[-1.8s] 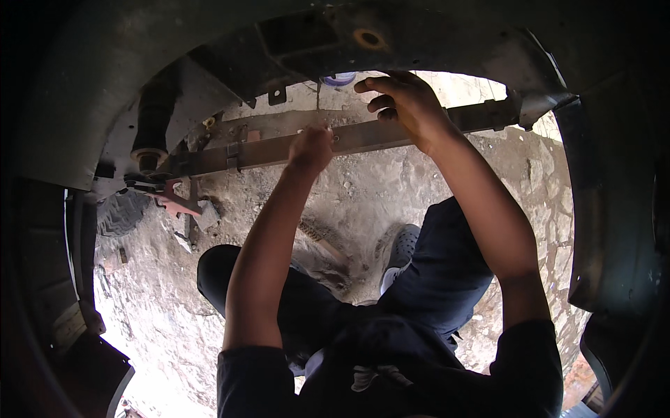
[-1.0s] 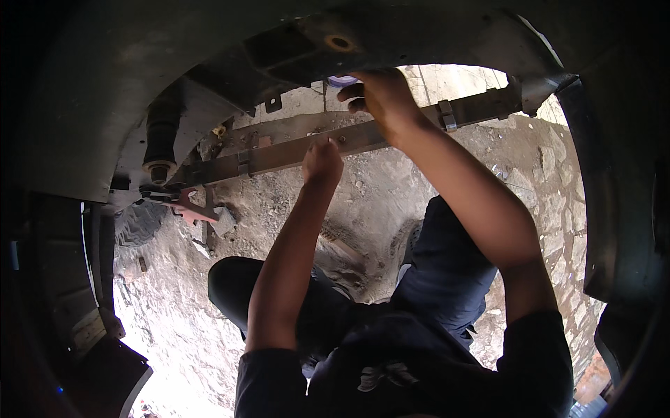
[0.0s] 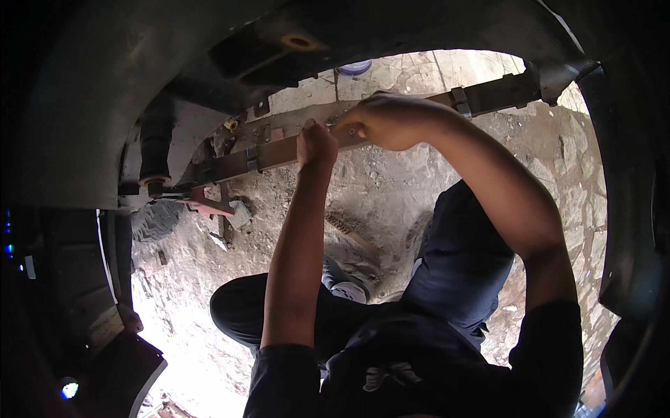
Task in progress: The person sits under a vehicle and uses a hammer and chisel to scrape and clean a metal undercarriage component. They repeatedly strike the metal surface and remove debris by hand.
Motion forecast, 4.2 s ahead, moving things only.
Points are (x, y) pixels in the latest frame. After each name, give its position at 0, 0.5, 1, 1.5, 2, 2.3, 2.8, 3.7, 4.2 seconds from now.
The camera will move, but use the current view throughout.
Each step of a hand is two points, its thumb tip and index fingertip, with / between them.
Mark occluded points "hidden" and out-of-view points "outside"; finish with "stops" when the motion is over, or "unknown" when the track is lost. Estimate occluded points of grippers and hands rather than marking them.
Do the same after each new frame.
small reddish-brown piece of sandpaper: (320, 122) (326, 143) (325, 144) (312, 128) (323, 177) (313, 172) (303, 121) (321, 130) (319, 126)
left hand: (325, 131)/(322, 130) (329, 146)/(327, 150) (326, 147)/(324, 154) (317, 127)/(316, 136) (332, 175)/(327, 171) (297, 167)/(306, 154) (283, 191)/(270, 178) (269, 164)/(264, 148) (269, 174)/(260, 162)
right hand: (366, 134)/(343, 130) (384, 132)/(352, 126) (381, 132)/(342, 129) (377, 132)/(339, 129) (373, 144)/(354, 131) (316, 165)/(313, 156) (296, 119)/(297, 116) (330, 140)/(320, 137) (327, 138)/(318, 133)

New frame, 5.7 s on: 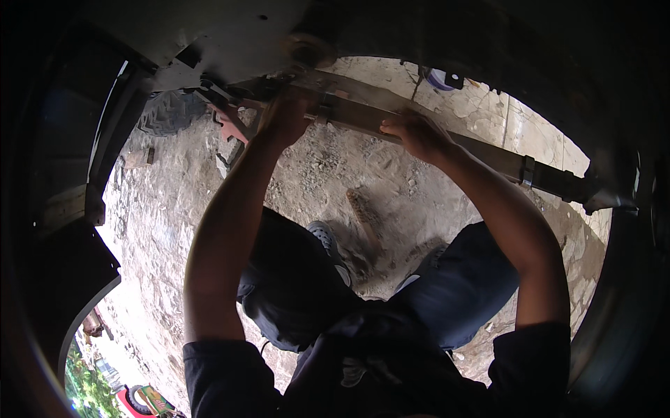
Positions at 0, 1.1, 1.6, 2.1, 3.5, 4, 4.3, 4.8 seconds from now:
small reddish-brown piece of sandpaper: (390, 121) (376, 120) (397, 124) (396, 124) (391, 122) (348, 117) (414, 134) (420, 135)
left hand: (311, 121)/(315, 97) (301, 129)/(313, 105) (318, 116)/(320, 111) (320, 122)/(329, 113) (322, 124)/(322, 109) (316, 122)/(315, 103) (335, 123)/(333, 101) (326, 121)/(328, 103)
right hand: (397, 134)/(383, 127) (384, 129)/(369, 126) (408, 133)/(388, 128) (404, 135)/(387, 131) (396, 131)/(380, 129) (357, 128)/(337, 122) (421, 143)/(407, 141) (436, 144)/(412, 138)

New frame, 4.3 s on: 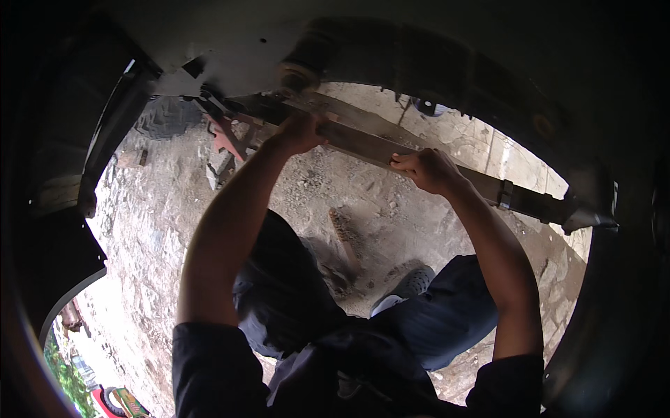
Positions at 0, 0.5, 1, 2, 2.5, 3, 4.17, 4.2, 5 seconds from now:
small reddish-brown piece of sandpaper: (400, 159) (405, 160) (383, 144) (372, 134) (396, 148) (366, 136) (352, 134) (348, 133) (411, 155)
left hand: (327, 143)/(326, 122) (318, 140)/(321, 124) (320, 135)/(324, 123) (321, 140)/(327, 117) (317, 138)/(321, 115) (315, 141)/(319, 124) (314, 137)/(313, 129) (317, 137)/(315, 129) (331, 129)/(331, 122)
right hand: (406, 167)/(393, 165) (420, 169)/(398, 163) (394, 155)/(377, 149) (379, 141)/(362, 136) (407, 159)/(388, 151) (374, 143)/(358, 138) (367, 146)/(346, 139) (360, 144)/(340, 137) (426, 170)/(404, 154)

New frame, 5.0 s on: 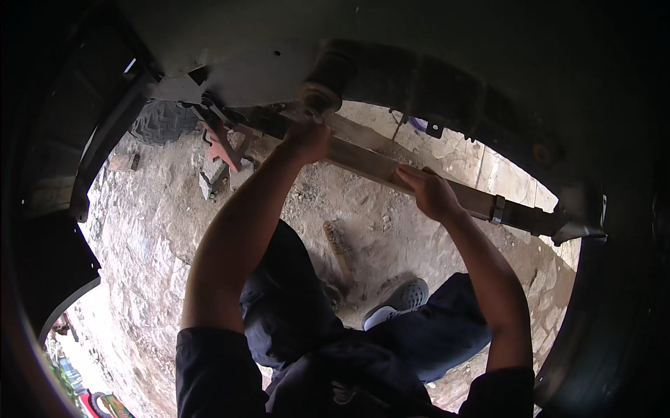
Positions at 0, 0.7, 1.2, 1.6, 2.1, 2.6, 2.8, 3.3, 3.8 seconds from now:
small reddish-brown piece of sandpaper: (404, 170) (368, 158) (402, 166) (401, 177) (346, 157) (341, 158) (349, 161) (326, 149) (355, 160)
left hand: (326, 143)/(325, 136) (312, 151)/(309, 142) (305, 152)/(313, 138) (306, 149)/(321, 130) (301, 148)/(310, 137) (300, 139)/(295, 133) (310, 132)/(293, 125) (301, 142)/(292, 149) (307, 146)/(297, 167)
right hand: (419, 185)/(398, 169) (379, 169)/(362, 163) (411, 181)/(396, 173) (412, 187)/(395, 180) (357, 168)/(341, 161) (353, 170)/(335, 160) (361, 173)/(344, 164) (337, 162)/(321, 152) (363, 174)/(348, 162)

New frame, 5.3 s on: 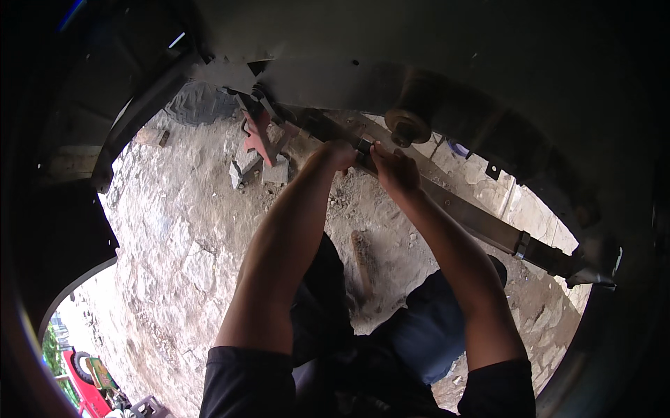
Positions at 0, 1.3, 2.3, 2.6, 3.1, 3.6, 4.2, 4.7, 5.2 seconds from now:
small reddish-brown piece of sandpaper: (379, 149) (429, 184) (395, 162) (406, 169) (393, 163) (425, 189) (399, 175) (410, 183) (379, 223)
left hand: (355, 154)/(344, 166) (348, 172)/(347, 157) (358, 168)/(348, 154) (352, 164)/(340, 149) (359, 165)/(347, 152) (362, 159)/(345, 150) (354, 162)/(344, 147) (359, 160)/(341, 154) (374, 209)/(359, 204)
right hand: (382, 165)/(374, 147) (438, 197)/(421, 185) (406, 172)/(388, 160) (419, 180)/(398, 169) (403, 173)/(385, 164) (437, 202)/(418, 192) (412, 187)/(389, 177) (422, 198)/(402, 184) (376, 233)/(378, 223)

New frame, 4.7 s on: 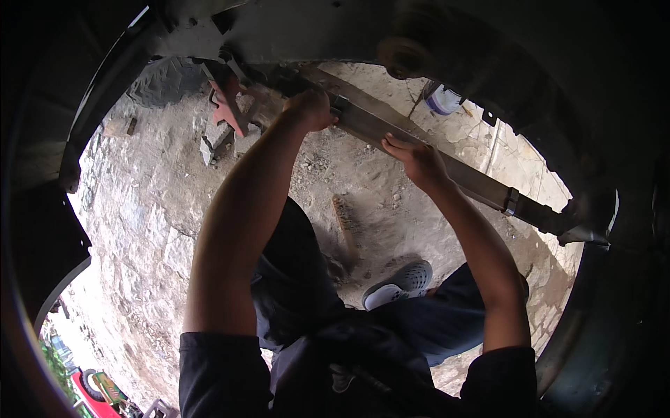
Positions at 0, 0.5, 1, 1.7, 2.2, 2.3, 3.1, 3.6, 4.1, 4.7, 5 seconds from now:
small reddish-brown piece of sandpaper: (393, 141) (362, 184) (323, 220) (382, 163) (396, 157) (396, 155) (407, 153) stops
left hand: (337, 120)/(317, 115) (357, 168)/(340, 164) (309, 196)/(322, 197) (388, 146)/(386, 165) (402, 142)/(396, 161) (401, 136)/(397, 155) (408, 140)/(387, 147) (404, 146)/(384, 147) (404, 149)/(383, 145) (406, 139)/(377, 138) (409, 146)/(370, 142)
right hand: (406, 156)/(384, 142) (361, 194)/(361, 184) (359, 215)/(364, 197) (434, 139)/(434, 140) (435, 140)/(434, 145) stops

